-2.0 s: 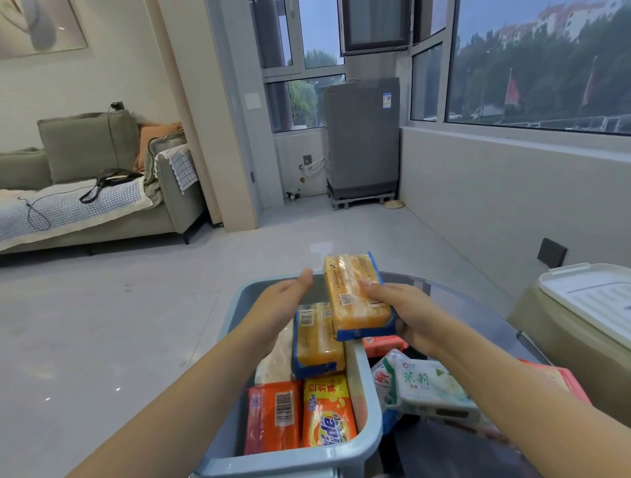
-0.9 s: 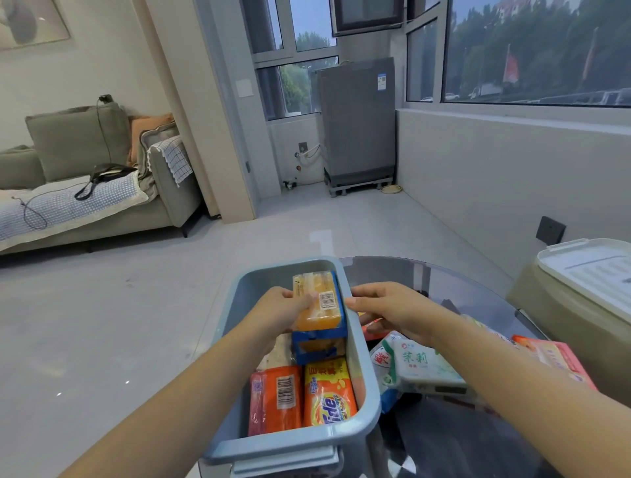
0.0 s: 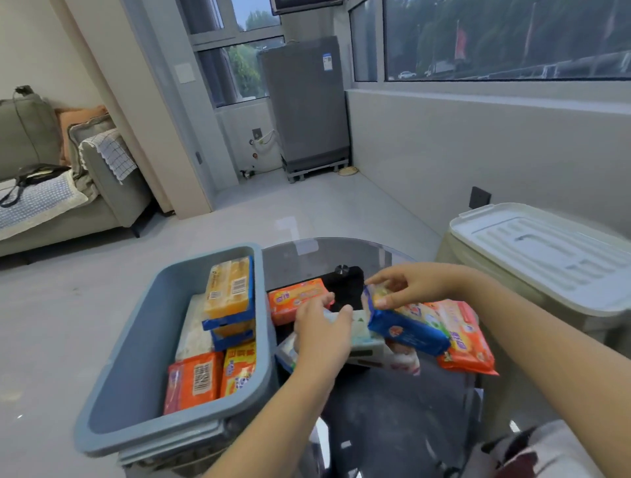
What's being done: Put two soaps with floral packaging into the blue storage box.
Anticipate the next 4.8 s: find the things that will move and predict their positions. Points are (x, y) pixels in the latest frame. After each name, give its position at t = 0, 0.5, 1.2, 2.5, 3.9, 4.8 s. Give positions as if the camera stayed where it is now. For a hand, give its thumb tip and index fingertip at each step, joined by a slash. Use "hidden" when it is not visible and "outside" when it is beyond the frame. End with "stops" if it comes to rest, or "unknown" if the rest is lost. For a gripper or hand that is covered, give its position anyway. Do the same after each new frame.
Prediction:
white and green jasmine soap pack: (352, 336) (351, 333) (348, 341) (339, 368) (172, 288) (183, 321)
white and pink rose soap pack: (396, 360) (396, 360) (396, 360) (384, 364) (246, 278) (239, 284)
blue, green and yellow soap pack: (406, 320) (389, 282) (373, 293) stops
left hand: (346, 304)/(336, 291) (356, 326)/(328, 303) (359, 337)/(320, 326) (344, 349)/(317, 354) (173, 261)/(144, 268) (182, 299)/(187, 286)
right hand: (373, 306)/(362, 283) (369, 285)/(374, 249) (386, 302)/(380, 296) (367, 375)/(381, 364) (242, 275)/(244, 282) (237, 276)/(244, 282)

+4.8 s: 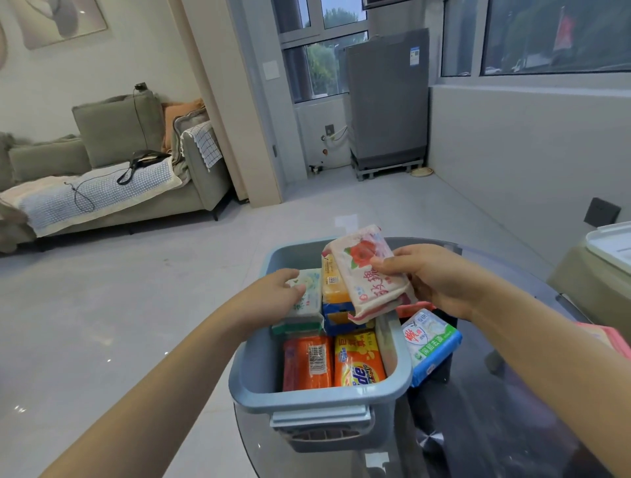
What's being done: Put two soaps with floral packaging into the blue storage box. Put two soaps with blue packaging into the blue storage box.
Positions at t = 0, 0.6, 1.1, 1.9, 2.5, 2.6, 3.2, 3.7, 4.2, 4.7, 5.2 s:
white and green jasmine soap pack: (301, 301) (295, 326) stops
white and pink rose soap pack: (366, 273) (288, 273) (295, 284) stops
blue, green and yellow soap pack: (489, 305) (489, 305) (489, 305) (489, 305) (487, 302) (483, 301) (487, 297) (450, 331) (494, 332) (456, 268) (327, 305)
blue and white soap pack: (429, 345) (429, 345) (429, 345) (429, 345) (445, 333) (442, 334) (470, 350) (470, 366) (513, 368) (476, 311) (325, 362)
left hand: (304, 280)/(303, 268) (267, 263)/(280, 262) (289, 281)/(283, 265) (421, 270)/(438, 258) (429, 315)/(420, 305) (423, 324)/(412, 315) (427, 315)/(427, 301) (419, 324)/(415, 325) (462, 327)/(436, 307) (413, 242)/(379, 230) (317, 311)/(317, 323)
right hand: (369, 264)/(370, 271) (284, 263)/(295, 266) (293, 279)/(310, 259) (452, 263)/(441, 258) (495, 307)/(494, 280) (486, 311)/(491, 279) (485, 307)/(491, 269) (461, 343)/(440, 291) (511, 328)/(511, 334) (478, 251)/(478, 257) (329, 258)/(330, 267)

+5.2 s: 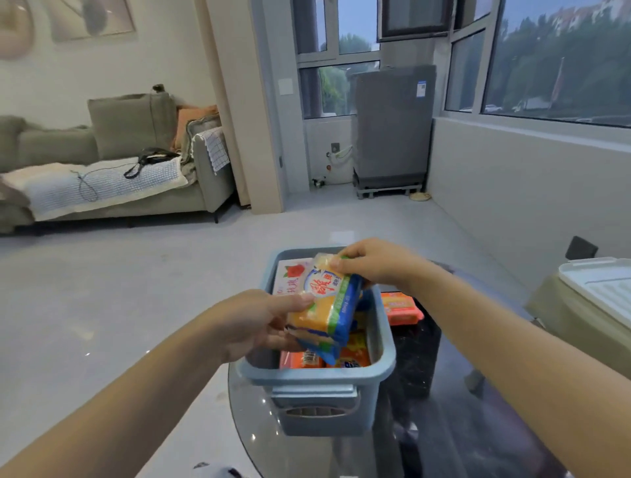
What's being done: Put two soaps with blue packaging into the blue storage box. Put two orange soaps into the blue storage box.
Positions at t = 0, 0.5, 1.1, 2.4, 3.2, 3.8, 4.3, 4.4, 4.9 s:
blue, green and yellow soap pack: (325, 301) (347, 336) (344, 336) (338, 341) stops
orange soap pack: (399, 309) (399, 309) (399, 309) (392, 306) (453, 361) (465, 388) (413, 307) (359, 291) (289, 321)
orange soap pack: (569, 376) (569, 376) (569, 376) (537, 377) (532, 381) (544, 390) (483, 332) (467, 320) (374, 300)
left hand: (317, 304)/(315, 316) (343, 333)/(329, 354) (351, 316)/(338, 327) (420, 309)/(402, 293) (471, 363)/(437, 332) (483, 378)/(444, 335) (419, 263)/(390, 253) (365, 245)/(339, 239) (298, 287)/(279, 278)
right hand: (330, 261)/(330, 270) (331, 307)/(338, 308) (359, 305)/(351, 291) (510, 359)/(529, 329) (502, 372)/(534, 362) (525, 381)/(551, 353) (469, 312)/(469, 293) (453, 298)/(452, 280) (355, 278)/(364, 256)

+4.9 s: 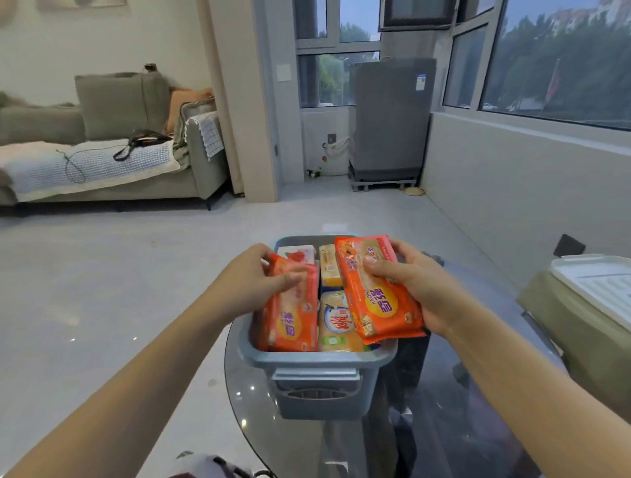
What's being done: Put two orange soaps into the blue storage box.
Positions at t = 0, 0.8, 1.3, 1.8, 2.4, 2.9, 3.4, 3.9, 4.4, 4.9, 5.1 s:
yellow soap pack with blue edges: (331, 265) (331, 265) (331, 265) (331, 265) (331, 265) (331, 265) (459, 262) (462, 264) (421, 269) stops
white and pink rose soap pack: (298, 255) (298, 255) (298, 255) (298, 255) (298, 255) (298, 255) (417, 242) (421, 243) (401, 244) stops
blue, green and yellow soap pack: (340, 321) (340, 321) (340, 321) (340, 321) (340, 321) (340, 321) (414, 296) (408, 294) (344, 276) stops
orange soap pack: (292, 306) (297, 331) (296, 328) hidden hidden hidden hidden hidden hidden hidden hidden
orange soap pack: (378, 287) (359, 296) (351, 296) (293, 317) (294, 320) (298, 315) (382, 270) (381, 269) (344, 252) stops
blue storage box: (317, 330) (317, 330) (317, 330) (317, 330) (317, 330) (325, 323) (412, 294) (410, 296) (383, 289) (381, 287) (387, 289)
left hand: (301, 272)/(281, 264) (290, 319)/(288, 300) (301, 288)/(302, 283) (286, 293)/(275, 280) (279, 289)/(274, 271) (266, 292)/(258, 276) (368, 247)/(363, 240) (362, 279)/(348, 275) (310, 250)/(295, 251) (337, 265)/(334, 239) (405, 268)/(405, 242)
right hand: (360, 265)/(368, 244) (341, 270)/(357, 247) (332, 271)/(349, 247) (289, 284)/(299, 294) (312, 289)/(311, 272) (373, 269)/(373, 285) (461, 274)/(457, 290) (454, 275)/(451, 283) (380, 271)/(385, 283) (402, 281)/(399, 290) (457, 283)/(452, 291)

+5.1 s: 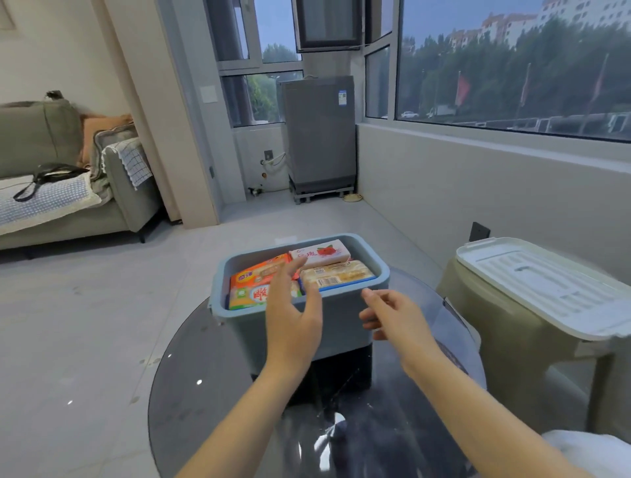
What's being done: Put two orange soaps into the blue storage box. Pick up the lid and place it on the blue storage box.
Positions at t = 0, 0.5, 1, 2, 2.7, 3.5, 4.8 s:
white lid with gray handle: (547, 284) (547, 284) (545, 287) (366, 193) (289, 219) (303, 281) (299, 278)
left hand: (312, 281)/(308, 256) (460, 282)/(470, 272) (475, 296)/(486, 290) (276, 166)/(253, 142) (198, 221)/(202, 230) (222, 287)/(227, 286) (215, 284)/(224, 285)
right hand: (364, 287)/(362, 294) (496, 276)/(492, 280) (538, 303)/(535, 308) (471, 183)/(455, 188) (373, 199)/(384, 187) (373, 254)/(371, 251) (365, 255)/(355, 260)

